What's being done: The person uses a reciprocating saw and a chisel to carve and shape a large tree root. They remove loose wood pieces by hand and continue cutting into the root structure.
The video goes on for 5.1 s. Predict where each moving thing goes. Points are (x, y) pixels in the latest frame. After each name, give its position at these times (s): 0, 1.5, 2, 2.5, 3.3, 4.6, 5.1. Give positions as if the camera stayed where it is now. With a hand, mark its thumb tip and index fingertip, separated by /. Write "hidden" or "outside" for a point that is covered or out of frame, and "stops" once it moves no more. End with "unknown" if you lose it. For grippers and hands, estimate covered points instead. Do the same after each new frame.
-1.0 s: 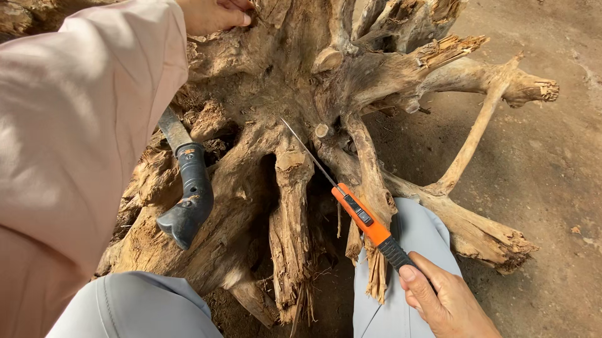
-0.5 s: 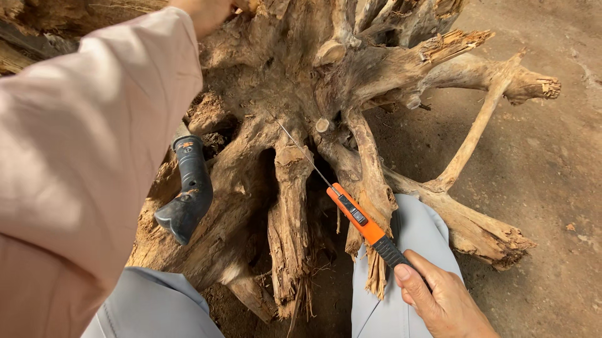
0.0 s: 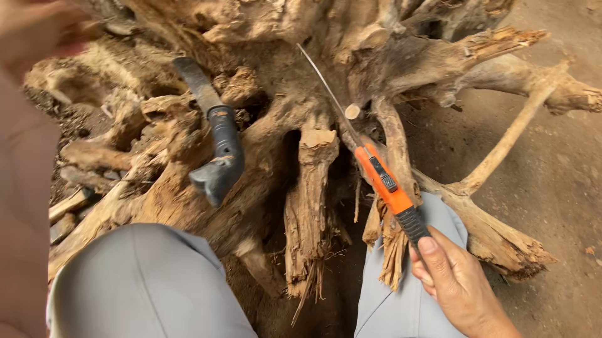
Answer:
orange and black hand saw: (383, 178) (178, 23) (175, 27) (205, 5) (354, 48) (366, 71) (357, 57)
left hand: outside/(103, 3) (217, 100)/(205, 108) (210, 98)/(200, 104) (219, 55)/(230, 69) (200, 82)/(188, 88) (194, 93)/(185, 93) (193, 95)/(186, 95)

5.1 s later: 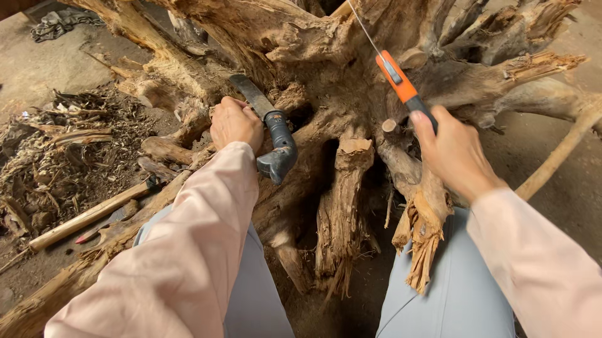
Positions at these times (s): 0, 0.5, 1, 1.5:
orange and black hand saw: (396, 77) (433, 155) (325, 98) (280, 97)
machete with black handle: (275, 120) (275, 120) (277, 120) (177, 118)
left hand: (246, 104)/(239, 105) (245, 103)/(239, 101) (302, 125)/(301, 138) (230, 144)/(234, 159)
right hand: (413, 114)/(424, 127) (459, 205)/(463, 225) (363, 146)/(375, 155) (313, 119)/(329, 119)

